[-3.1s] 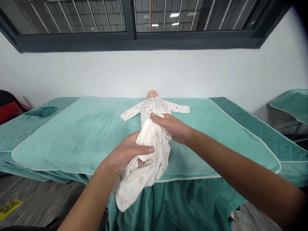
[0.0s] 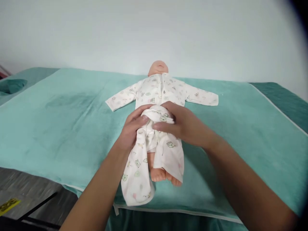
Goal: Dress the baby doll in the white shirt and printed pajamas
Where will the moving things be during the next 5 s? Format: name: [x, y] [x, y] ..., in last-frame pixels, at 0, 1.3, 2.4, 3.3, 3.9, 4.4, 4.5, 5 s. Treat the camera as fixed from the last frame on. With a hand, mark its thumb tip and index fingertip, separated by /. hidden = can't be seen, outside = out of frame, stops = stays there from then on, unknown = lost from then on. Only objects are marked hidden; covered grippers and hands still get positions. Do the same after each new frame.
white printed pajama pants: [153, 144] [160, 144] [158, 143] [155, 174] [155, 168] [155, 159] [154, 159] [148, 143]
baby doll: [161, 106] [168, 105] [161, 115] stops
left hand: [151, 116]/[154, 108] [165, 116]/[165, 116] [154, 118]/[156, 115] [144, 189]/[139, 180] [138, 173]/[138, 168] [127, 146]/[127, 145] [125, 138]/[125, 140] [130, 116]/[129, 124]
right hand: [155, 127]/[157, 119] [165, 114]/[157, 102] [160, 136]/[148, 126] [157, 160]/[161, 159] [150, 158]/[158, 153] unknown

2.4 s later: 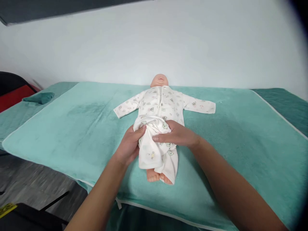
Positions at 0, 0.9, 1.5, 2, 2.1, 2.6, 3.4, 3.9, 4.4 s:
white printed pajama pants: [156, 146] [154, 175] [154, 169] [155, 161] [153, 162] [149, 146] [148, 148] [153, 148] [156, 151]
left hand: [150, 126]/[153, 122] [141, 185]/[139, 177] [137, 171]/[137, 167] [129, 148]/[129, 147] [128, 141]/[128, 143] [133, 123]/[132, 129] [132, 149]/[132, 161] [125, 122]/[125, 122] [152, 122]/[153, 117]
right hand: [153, 140]/[146, 132] [153, 161]/[157, 161] [148, 158]/[155, 155] unknown

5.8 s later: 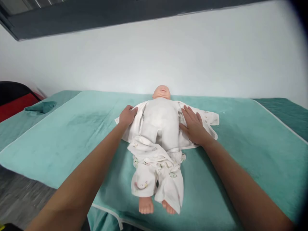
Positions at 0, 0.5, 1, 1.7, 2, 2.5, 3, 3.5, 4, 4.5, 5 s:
white printed pajama pants: [158, 167] [158, 167] [158, 167] [160, 161] [159, 160] [157, 163] [157, 163] [156, 163] [156, 160] [156, 160] [159, 166]
left hand: [136, 108]/[134, 110] [126, 109]/[127, 103] [143, 123]/[144, 122] [137, 148]/[140, 147] [137, 149]/[139, 149] [136, 146]/[137, 148] [135, 145]/[136, 146] [135, 145]/[136, 147] [134, 145]/[136, 148] [137, 133]/[138, 133] [157, 151]/[158, 152]
right hand: [181, 124]/[181, 110] [181, 123]/[181, 108] [183, 127]/[184, 112] [185, 155]/[179, 149] [184, 152]/[180, 150] [182, 154]/[180, 153] [179, 160]/[180, 157] [179, 160]/[180, 160] [178, 137]/[180, 139] [177, 136]/[179, 137] [179, 134]/[180, 138]

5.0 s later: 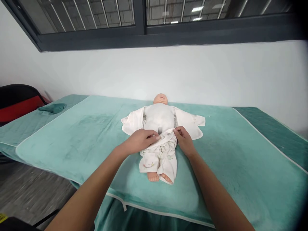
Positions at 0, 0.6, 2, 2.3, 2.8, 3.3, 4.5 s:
left hand: [158, 137]/[158, 140] [165, 130]/[160, 135] [148, 121]/[144, 127] [147, 130]/[144, 131] [146, 138]/[148, 136] [147, 132]/[146, 129] [149, 133]/[150, 132]
right hand: [174, 129]/[175, 133] [176, 130]/[176, 132] [171, 131]/[174, 133] [171, 131]/[174, 133] [172, 120]/[175, 125] [172, 138]/[173, 134] [172, 133]/[171, 132]

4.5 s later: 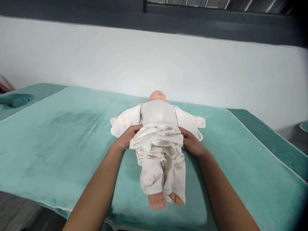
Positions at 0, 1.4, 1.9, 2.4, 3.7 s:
white printed pajama pants: [160, 157] [161, 153] [161, 155] [160, 153] [160, 149]
left hand: [148, 138]/[148, 136] [151, 131]/[147, 128] [145, 131]/[146, 130] [145, 127]/[142, 127] [147, 108]/[145, 111]
right hand: [174, 138]/[173, 136] [172, 130]/[168, 129] [178, 133]/[176, 127] [176, 131]/[179, 133] [170, 111]/[172, 114]

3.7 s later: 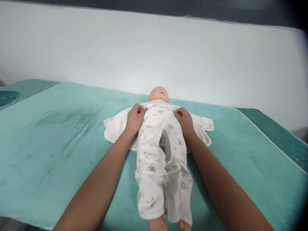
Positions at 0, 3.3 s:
left hand: [146, 108]/[144, 112] [149, 121]/[147, 116]

